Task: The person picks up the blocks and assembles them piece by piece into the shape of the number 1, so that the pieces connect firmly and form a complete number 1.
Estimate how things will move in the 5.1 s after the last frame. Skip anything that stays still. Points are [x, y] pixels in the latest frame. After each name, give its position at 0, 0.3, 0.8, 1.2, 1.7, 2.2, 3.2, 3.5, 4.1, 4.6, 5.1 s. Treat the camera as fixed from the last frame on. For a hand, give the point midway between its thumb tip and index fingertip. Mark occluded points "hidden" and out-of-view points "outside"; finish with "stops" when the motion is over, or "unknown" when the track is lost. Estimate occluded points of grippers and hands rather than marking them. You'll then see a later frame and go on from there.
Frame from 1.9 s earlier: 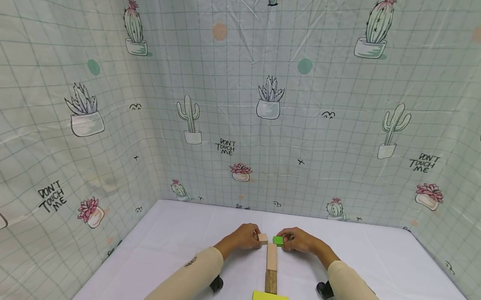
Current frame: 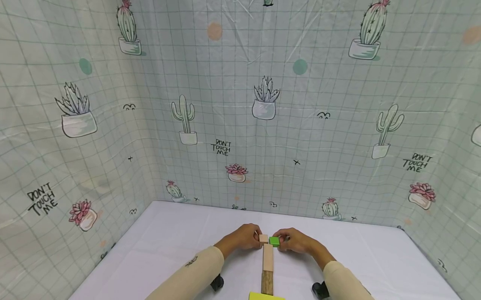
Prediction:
left hand: [262, 241] [263, 240] [262, 240] [263, 240] [263, 240] [263, 240] [263, 241] [263, 241] [257, 242] [252, 244] [240, 244]

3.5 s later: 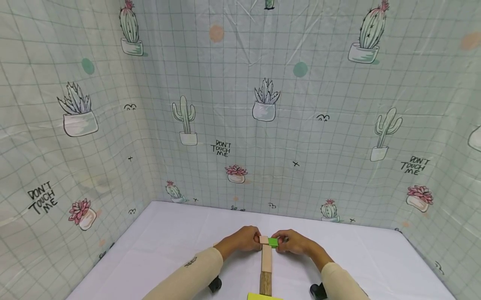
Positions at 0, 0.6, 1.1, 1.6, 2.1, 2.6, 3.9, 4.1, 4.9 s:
left hand: [262, 242] [256, 243] [251, 245] [239, 245] [228, 245] [222, 247] stops

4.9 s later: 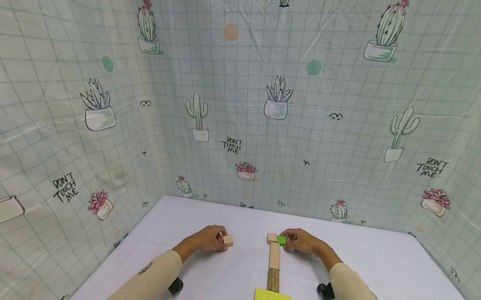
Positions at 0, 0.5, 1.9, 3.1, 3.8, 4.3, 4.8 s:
plain wooden cube: [228, 241] [227, 240] [235, 241] [246, 241] [247, 240] stops
left hand: [229, 242] [229, 242] [236, 242] [246, 243] [248, 242] stops

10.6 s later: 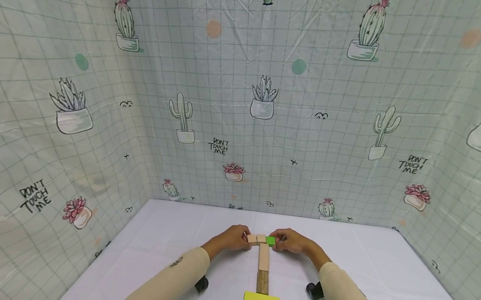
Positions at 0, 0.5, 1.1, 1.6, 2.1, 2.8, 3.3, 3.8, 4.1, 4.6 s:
left hand: [252, 242] [252, 242] [252, 242] [252, 242] [249, 239] [240, 238] [236, 237] [229, 240] [226, 244] [217, 243]
right hand: [272, 241] [272, 241] [272, 242] [271, 241] [273, 239] [287, 236] [303, 237] [309, 242] [311, 247] [314, 253]

